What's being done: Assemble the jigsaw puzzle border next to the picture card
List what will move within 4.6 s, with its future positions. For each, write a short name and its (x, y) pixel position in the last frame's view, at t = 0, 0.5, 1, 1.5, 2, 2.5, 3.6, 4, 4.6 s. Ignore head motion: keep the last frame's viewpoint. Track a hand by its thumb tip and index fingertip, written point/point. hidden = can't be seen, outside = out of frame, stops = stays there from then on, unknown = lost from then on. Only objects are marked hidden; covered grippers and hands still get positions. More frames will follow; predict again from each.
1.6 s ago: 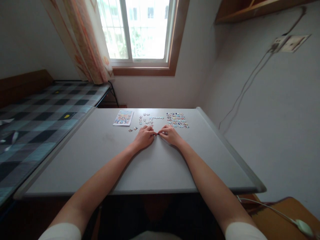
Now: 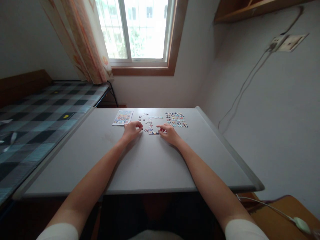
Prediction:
blue and yellow jigsaw piece: (142, 128) (154, 130) (159, 130) (162, 132) (162, 132) (158, 132) (157, 131) (157, 131) (161, 130)
left hand: (142, 128)/(142, 128) (154, 131)/(153, 130) (154, 133)/(155, 131) (157, 138)/(159, 137) (157, 138)/(159, 137) (156, 135)/(156, 132) (155, 133)/(156, 132) (155, 133)/(156, 132) (156, 136)/(157, 131)

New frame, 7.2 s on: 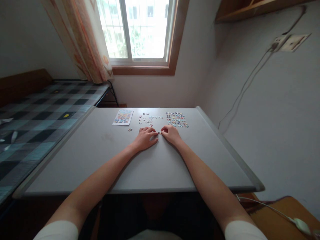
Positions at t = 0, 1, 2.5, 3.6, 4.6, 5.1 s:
blue patterned jigsaw piece: (141, 117) (141, 117) (141, 117) (141, 116) (160, 128) (162, 127)
left hand: (158, 139)/(159, 135) (154, 136)/(156, 134) (149, 129)/(151, 126) (141, 118)/(139, 117) (158, 128)/(158, 128) (157, 136)/(159, 134)

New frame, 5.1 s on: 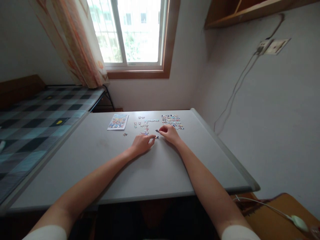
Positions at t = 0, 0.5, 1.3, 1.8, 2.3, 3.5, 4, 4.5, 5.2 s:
blue patterned jigsaw piece: (157, 131) (159, 133) (159, 136) stops

